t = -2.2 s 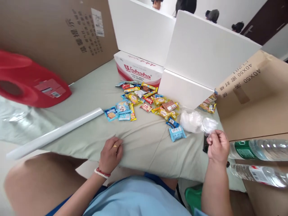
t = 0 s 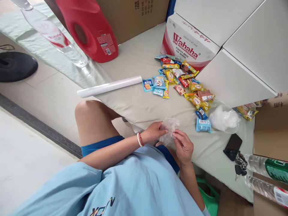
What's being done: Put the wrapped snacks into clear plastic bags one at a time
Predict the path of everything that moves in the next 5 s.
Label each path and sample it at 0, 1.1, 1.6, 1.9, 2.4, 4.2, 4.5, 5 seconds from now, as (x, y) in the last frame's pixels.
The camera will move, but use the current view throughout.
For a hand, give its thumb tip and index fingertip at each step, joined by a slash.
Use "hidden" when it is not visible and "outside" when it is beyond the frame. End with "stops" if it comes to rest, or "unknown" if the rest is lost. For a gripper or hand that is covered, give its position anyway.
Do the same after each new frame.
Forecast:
clear plastic film sheet: (168, 132) (177, 122) (173, 127) (169, 126) (166, 126) (161, 134) (164, 135) (167, 121)
left hand: (171, 132)/(168, 130) (163, 123)/(159, 126) (155, 122)/(151, 124) (157, 131)/(154, 129) (160, 114)/(159, 120) (137, 123)/(136, 115) (159, 134)/(160, 128) (150, 99)/(147, 97)
right hand: (176, 138)/(173, 135) (181, 131)/(184, 131) (193, 137)/(195, 135) (173, 115)/(175, 110) (175, 121)/(173, 119) (192, 139)/(191, 129) (170, 135)/(172, 125) (191, 121)/(193, 120)

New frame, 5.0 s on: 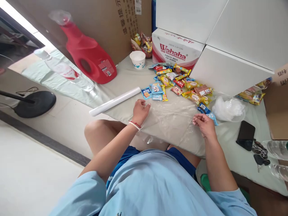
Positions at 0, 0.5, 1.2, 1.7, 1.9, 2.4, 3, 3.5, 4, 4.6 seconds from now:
clear plastic film sheet: (171, 121) (181, 111) (183, 117) (174, 121) (176, 123) stops
yellow snack packet: (193, 97) (193, 97) (193, 97) (193, 97) (193, 97) (185, 103) (173, 114) (166, 114) stops
light blue snack packet: (157, 97) (157, 97) (157, 97) (157, 97) (157, 97) (157, 97) (157, 97) (157, 97) (156, 92) (158, 89)
left hand: (150, 104)/(147, 103) (162, 124)/(165, 126) (176, 122)/(176, 124) (161, 118)/(162, 110) (164, 123)/(163, 112) (164, 122)/(163, 111) (164, 122)/(162, 109) stops
right hand: (193, 117)/(195, 116) (195, 115)/(195, 112) (163, 130)/(158, 128) (181, 134)/(176, 131) (195, 102)/(197, 95) (188, 102)/(183, 104) (177, 117)/(175, 110) (163, 97)/(163, 95) (156, 95)/(158, 93) (163, 87)/(163, 87)

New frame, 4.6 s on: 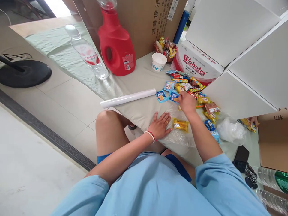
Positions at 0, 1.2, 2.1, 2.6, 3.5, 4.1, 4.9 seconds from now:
clear plastic film sheet: (178, 132) (178, 132) (178, 131) (179, 129) (184, 127) (176, 123) (173, 123)
light blue snack packet: (174, 97) (181, 124) (183, 125) (183, 125) (183, 125) (181, 123) (181, 124)
left hand: (173, 129)/(172, 118) (172, 129)/(173, 118) (165, 122)/(166, 125) (169, 130)/(167, 130) (174, 118)/(169, 105) (171, 116)/(171, 115) (168, 118)/(166, 119)
right hand: (181, 97)/(179, 97) (179, 129)/(180, 118) (200, 138)/(198, 140) (201, 134)/(199, 137) (186, 113)/(190, 106) (183, 130)/(175, 128) (182, 129)/(179, 122)

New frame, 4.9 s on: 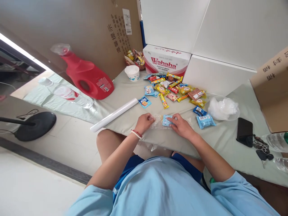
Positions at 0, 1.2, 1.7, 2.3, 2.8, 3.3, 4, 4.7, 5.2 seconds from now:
clear plastic film sheet: (162, 122) (165, 119) (179, 126) (242, 98) hidden hidden (237, 93) stops
yellow snack packet: (163, 121) (162, 118) (180, 125) (243, 97) hidden hidden (237, 93) stops
light blue snack packet: (167, 121) (166, 118) (176, 125) (238, 96) hidden hidden hidden hidden hidden
white patterned paper cup: (132, 73) (132, 73) (132, 73) (132, 73) (132, 73) (132, 73) (131, 74) (163, 127) (165, 128)
small wad of plastic film: (132, 70) (132, 70) (132, 70) (132, 70) (132, 70) (132, 70) (130, 72) (150, 99) (171, 128)
left hand: (154, 119)/(153, 120) (161, 120)/(162, 117) (188, 139)/(193, 136) (161, 129)/(164, 126) (160, 129)/(166, 125) (161, 131)/(165, 127) (156, 131)/(158, 130) (163, 137)/(155, 120) (167, 130)/(158, 120)
right hand: (171, 124)/(167, 119) (169, 114)/(167, 115) (191, 129)/(186, 126) (248, 96)/(252, 94) unknown

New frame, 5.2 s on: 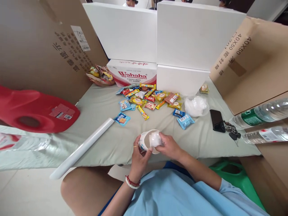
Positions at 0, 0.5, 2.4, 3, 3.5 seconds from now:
small wad of plastic film: (155, 140) (189, 106) hidden hidden hidden
translucent red plastic bowl: (101, 79) (101, 79) (101, 79) (101, 79) (94, 95)
bunch of assorted wrapped snacks: (100, 73) (100, 73) (100, 73) (100, 73) (94, 88)
left hand: (151, 145)/(141, 135) (145, 146)/(137, 137) (126, 144)/(130, 142) (128, 148)/(132, 147) (130, 148)/(133, 148)
right hand: (156, 147)/(154, 140) (194, 109)/(191, 105) (204, 102)/(204, 102) (110, 93)/(105, 85) (106, 103)/(108, 102)

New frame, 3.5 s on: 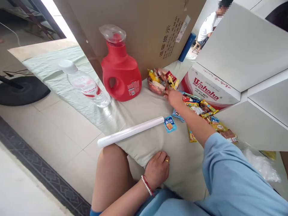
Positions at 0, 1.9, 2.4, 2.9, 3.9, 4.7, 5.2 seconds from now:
translucent red plastic bowl: (161, 86) outside outside outside stops
bunch of assorted wrapped snacks: (162, 79) (192, 111) stops
white roll of plastic film: (131, 131) (141, 118) (154, 109) (154, 112) stops
clear plastic film sheet: hidden hidden hidden hidden (209, 191) (220, 190) (220, 197)
left hand: (165, 161)/(168, 164) (146, 120)/(140, 115) (158, 111)/(153, 103) (175, 173)/(170, 166) (206, 193)/(200, 191) (200, 179)/(194, 170) (217, 200)/(207, 194)
right hand: (165, 99)/(166, 99) (286, 188)/(280, 183) outside/(284, 169) unknown

